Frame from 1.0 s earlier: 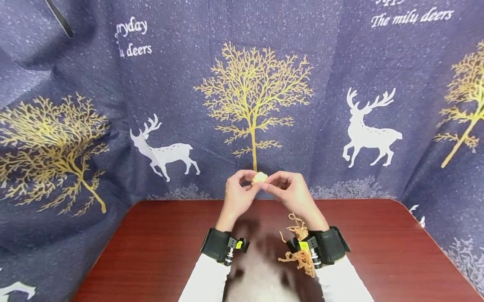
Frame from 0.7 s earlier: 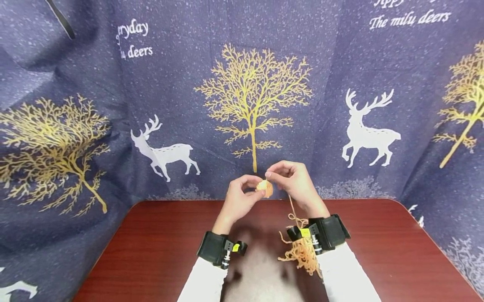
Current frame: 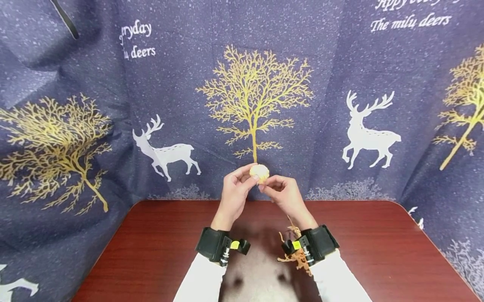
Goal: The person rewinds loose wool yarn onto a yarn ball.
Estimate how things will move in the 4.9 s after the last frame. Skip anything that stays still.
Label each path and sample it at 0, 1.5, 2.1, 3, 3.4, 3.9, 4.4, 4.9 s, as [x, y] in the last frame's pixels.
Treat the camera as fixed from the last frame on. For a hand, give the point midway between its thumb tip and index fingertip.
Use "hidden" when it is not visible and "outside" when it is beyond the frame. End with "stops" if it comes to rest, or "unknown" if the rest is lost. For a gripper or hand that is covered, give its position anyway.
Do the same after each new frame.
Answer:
small pale orange yarn ball: [259, 174] [268, 200] [259, 175] [270, 203] [258, 177] [258, 184] [268, 211] [267, 191]
left hand: [257, 170] [267, 198] [255, 175] [268, 202] [253, 178] [256, 185] [267, 211] [263, 192]
right hand: [259, 187] [270, 182] [262, 193] [272, 185] [265, 192] [264, 201] [278, 184] [268, 192]

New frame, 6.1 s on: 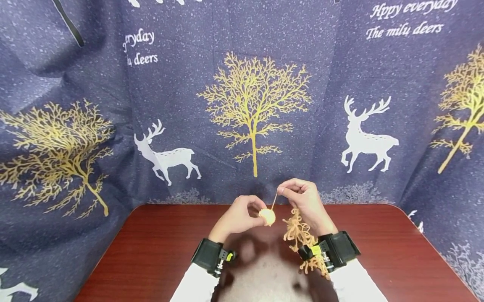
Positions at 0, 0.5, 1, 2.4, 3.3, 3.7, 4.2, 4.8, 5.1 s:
small pale orange yarn ball: [267, 217] [271, 211] [260, 186] [269, 203] [264, 206] [266, 224] [264, 206] [259, 195] [260, 195]
tangle of loose orange yarn: [303, 240] [299, 240] [294, 243] [296, 239] [300, 238] [302, 236] [294, 239] stops
left hand: [266, 218] [267, 211] [255, 188] [265, 205] [261, 207] [264, 224] [259, 205] [256, 193] [257, 192]
right hand: [278, 189] [273, 196] [265, 204] [271, 198] [271, 202] [278, 193] [269, 203] [263, 207] [263, 207]

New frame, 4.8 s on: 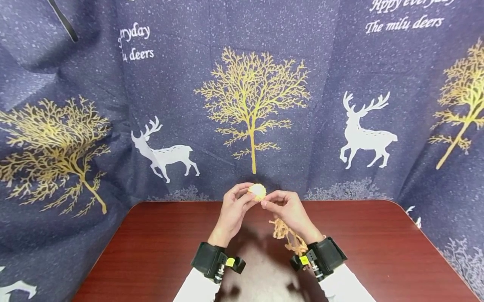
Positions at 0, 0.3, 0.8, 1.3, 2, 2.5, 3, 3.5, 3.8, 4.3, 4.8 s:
small pale orange yarn ball: [257, 192] [258, 192] [253, 187] [263, 216] [256, 192] [254, 192] [268, 220] [261, 206] [256, 190] [254, 196] [266, 227]
tangle of loose orange yarn: [290, 236] [289, 236] [290, 238] [300, 235] [293, 238] [294, 242] [300, 235] [297, 237] [295, 243] [300, 244] [303, 236]
left hand: [254, 190] [255, 190] [252, 186] [265, 217] [251, 192] [256, 194] [270, 222] [258, 205] [251, 190] [255, 198] [267, 229]
right hand: [262, 204] [262, 204] [261, 206] [272, 198] [265, 208] [264, 214] [274, 200] [270, 207] [265, 213] [266, 215] [278, 199]

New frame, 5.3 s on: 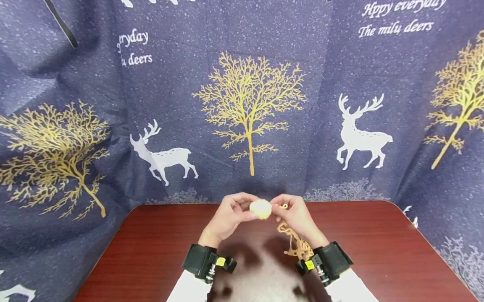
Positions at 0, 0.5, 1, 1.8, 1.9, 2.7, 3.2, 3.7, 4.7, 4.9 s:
small pale orange yarn ball: [261, 209] [250, 190] [251, 203] [263, 234] [263, 230] [250, 193] [261, 220] [265, 237] [252, 196] [255, 206]
left hand: [259, 210] [247, 191] [252, 205] [261, 234] [261, 229] [248, 194] [260, 221] [262, 236] [252, 198] [255, 209]
right hand: [269, 208] [259, 221] [265, 217] [275, 202] [272, 205] [262, 222] [272, 211] [275, 206] [262, 222] [264, 220]

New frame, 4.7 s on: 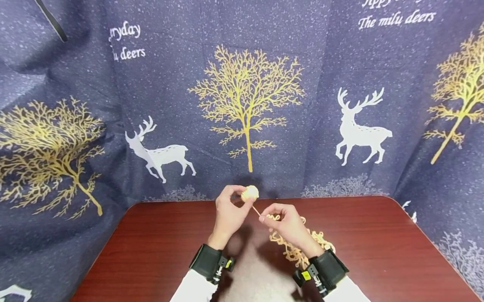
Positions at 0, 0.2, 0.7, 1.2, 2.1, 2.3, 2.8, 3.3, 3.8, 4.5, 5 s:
small pale orange yarn ball: [250, 194] [253, 204] [257, 227] [263, 236] [255, 201] [255, 206] [258, 229] [257, 204] [252, 209] [256, 207] [253, 206]
tangle of loose orange yarn: [296, 246] [296, 246] [297, 238] [295, 234] [296, 248] [295, 245] [297, 236] [292, 245] [296, 247] [288, 243] [296, 250]
left hand: [250, 195] [253, 206] [256, 228] [259, 234] [253, 203] [254, 209] [256, 228] [252, 206] stops
right hand: [260, 219] [262, 217] [273, 201] [277, 194] [262, 218] [265, 212] [272, 196] [260, 216] [262, 216] [258, 214] [261, 219]

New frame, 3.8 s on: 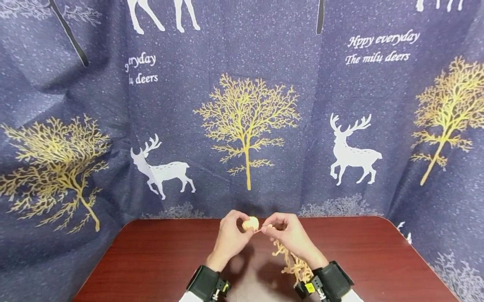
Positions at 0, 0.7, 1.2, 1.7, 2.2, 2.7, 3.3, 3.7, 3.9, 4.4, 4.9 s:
small pale orange yarn ball: [251, 224] [256, 221] [251, 221] [266, 239] [252, 208] [253, 221] [261, 235] [254, 215] [256, 216] [248, 207] [260, 235]
left hand: [250, 226] [251, 223] [249, 223] [262, 239] [247, 210] [250, 224] [257, 236] [248, 217] [252, 214] [247, 207] [260, 236]
right hand: [261, 231] [257, 229] [260, 234] [263, 226] [261, 227] [260, 230] [262, 225] [259, 226] [260, 225] [259, 236] [269, 223]

